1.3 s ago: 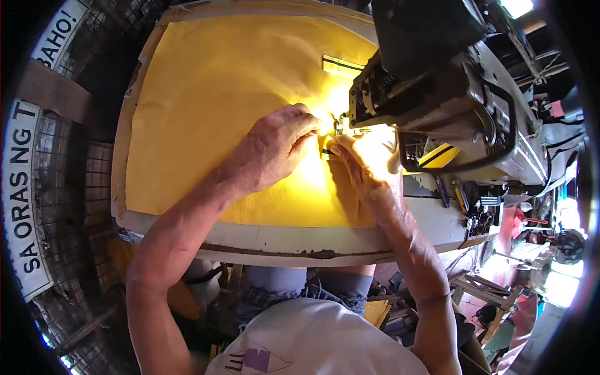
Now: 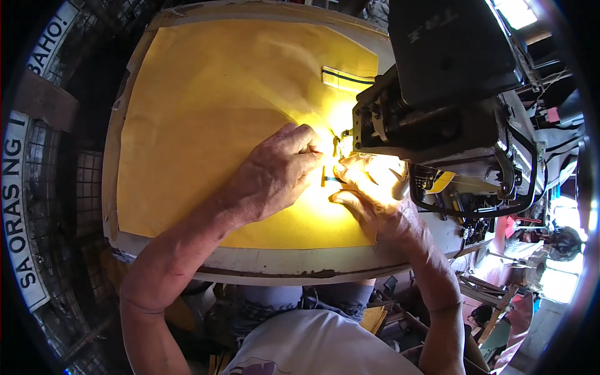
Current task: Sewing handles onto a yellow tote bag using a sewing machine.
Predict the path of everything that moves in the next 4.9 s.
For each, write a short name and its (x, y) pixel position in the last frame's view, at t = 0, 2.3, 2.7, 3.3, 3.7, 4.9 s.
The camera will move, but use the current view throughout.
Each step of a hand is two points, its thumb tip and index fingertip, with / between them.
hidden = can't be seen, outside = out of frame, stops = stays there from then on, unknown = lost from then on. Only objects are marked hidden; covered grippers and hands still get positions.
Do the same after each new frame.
yellow tote bag panel with striped handle: (242, 129) (252, 127) (250, 128) (251, 127) (250, 125) (252, 122)
left hand: (312, 171)/(324, 160) (322, 179)/(338, 144) (320, 173)/(334, 148) (315, 165)/(335, 159) (320, 173)/(328, 163) (317, 169)/(330, 157)

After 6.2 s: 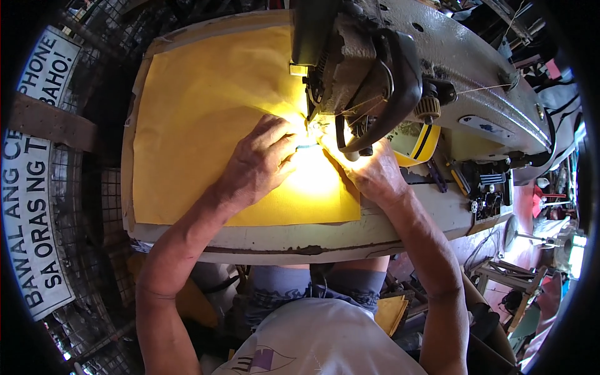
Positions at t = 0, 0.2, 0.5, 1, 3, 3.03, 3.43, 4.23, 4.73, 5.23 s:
yellow tote bag panel with striped handle: (234, 122) (235, 122) (234, 124) (235, 120) (234, 111) (233, 112) (230, 119) (286, 208) stops
left hand: (300, 158)/(304, 142) (298, 158)/(302, 143) (297, 157)/(301, 139) (297, 158)/(304, 140) (283, 136)/(303, 117) (284, 137)/(304, 117) (283, 141)/(298, 117) (289, 172)/(291, 143) (289, 169)/(299, 145) (288, 171)/(299, 146)
right hand: (348, 158)/(328, 142) (345, 159)/(327, 143) (344, 160)/(343, 155) (341, 162)/(340, 157) (546, 137)/(549, 125) (542, 149)/(547, 139) (548, 151)/(540, 146) (333, 173)/(329, 158) (327, 162)/(321, 148) (328, 164)/(318, 149)

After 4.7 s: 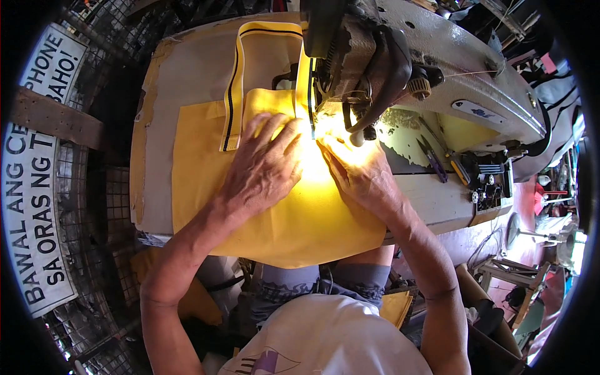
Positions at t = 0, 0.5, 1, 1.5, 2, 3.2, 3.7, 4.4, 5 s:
yellow tote bag panel with striped handle: (296, 197) (295, 195) (298, 199) (285, 189) (287, 187) (277, 193) (277, 166) (352, 179) (347, 178)
left hand: (297, 161)/(307, 137) (296, 163)/(306, 138) (307, 172)/(311, 140) (300, 158)/(309, 129) (307, 155)/(311, 123) (257, 288)/(246, 246) (263, 219)/(264, 194) (313, 169)/(313, 148) (319, 179)/(314, 149)
right hand: (333, 154)/(327, 140) (334, 156)/(325, 141) (339, 162)/(327, 140) (387, 171)/(382, 150) (547, 105)/(546, 89) (368, 253)/(364, 240) (379, 185)/(396, 150) (411, 156)/(419, 122) (417, 159)/(421, 132)

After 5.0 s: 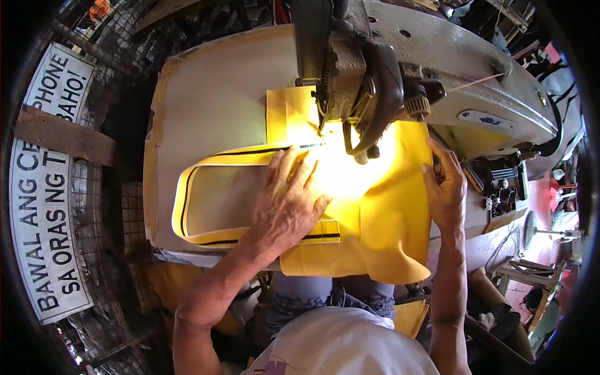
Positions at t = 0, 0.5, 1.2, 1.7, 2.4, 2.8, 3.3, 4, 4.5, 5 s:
yellow tote bag panel with striped handle: (356, 192) (351, 186) (345, 187) (350, 189) (344, 189) (346, 164) (340, 159) (348, 168) (341, 170) (336, 172)
purple-handled thread snips: (444, 171) (444, 171) (444, 171) (444, 171) (444, 171) hidden hidden (475, 182) (372, 153) (363, 154)
left hand: (328, 195)/(322, 164) (318, 183)/(314, 152) (319, 159)/(321, 125) (318, 160)/(319, 124) (310, 90)/(312, 78) (270, 142)/(264, 128) (310, 169)/(314, 144) (307, 172)/(311, 148) (304, 175)/(306, 153) (303, 177)/(305, 149)
right hand: (428, 169)/(430, 141) (474, 175)/(479, 149) (550, 144)/(552, 136) (555, 112)/(553, 95) (382, 258)/(415, 221) (449, 114)/(449, 107) (438, 176)/(439, 157) (473, 210)/(475, 187) (364, 157)/(364, 149) (364, 161)/(367, 154)

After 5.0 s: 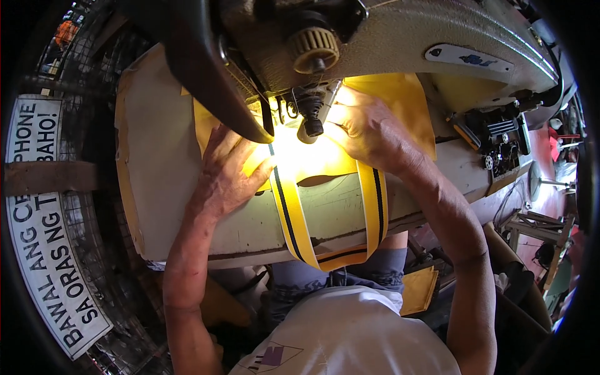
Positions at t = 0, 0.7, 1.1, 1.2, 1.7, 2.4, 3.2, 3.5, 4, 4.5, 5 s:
yellow tote bag panel with striped handle: (305, 150) (306, 149) (304, 149) (303, 149) (308, 148) (305, 149) (305, 150) (306, 149) (298, 135) (293, 131) (300, 120)
purple-handled thread snips: (334, 125) (334, 124) (330, 126) (332, 126) (339, 126) (336, 131) (341, 129) (337, 133) (380, 123) (428, 114) (449, 157)
left hand: (270, 162)/(266, 132) (269, 162)/(267, 134) (266, 159)/(264, 136) (267, 158)/(264, 137) (272, 160)/(270, 142) (273, 160)/(270, 145) (269, 159)/(271, 140) (271, 158)/(275, 139) (287, 166)/(279, 135) (285, 160)/(275, 125) (285, 154)/(271, 109)
right hand: (336, 132)/(337, 124) (327, 127)/(335, 125) (332, 137)/(334, 130) (331, 140)/(336, 134) (331, 132)/(330, 124) (334, 137)/(334, 129) (331, 133)/(334, 127) (336, 142)/(338, 133) (329, 128)/(330, 116) (434, 131)/(436, 111) unknown

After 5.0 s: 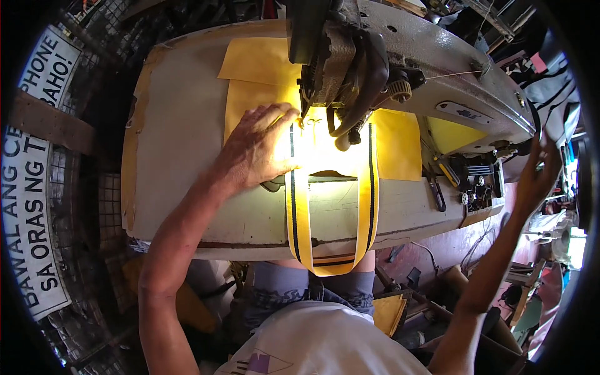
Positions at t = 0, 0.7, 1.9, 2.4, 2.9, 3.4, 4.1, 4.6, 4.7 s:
yellow tote bag panel with striped handle: (319, 136) (316, 138) (251, 133) (252, 130) (251, 130) (252, 131) (243, 127) stops
left hand: (299, 163)/(297, 121) (278, 115)/(292, 89) (296, 174)/(290, 138) (297, 174)/(293, 138) (298, 177)/(295, 142) (295, 175)/(297, 139) (301, 175)/(300, 133) stops
right hand: (534, 138)/(539, 127) (526, 184)/(526, 169) (456, 179)/(472, 161) (460, 185)/(475, 170) (459, 185)/(466, 171) (458, 187)/(475, 171) (457, 188)/(475, 173) stops

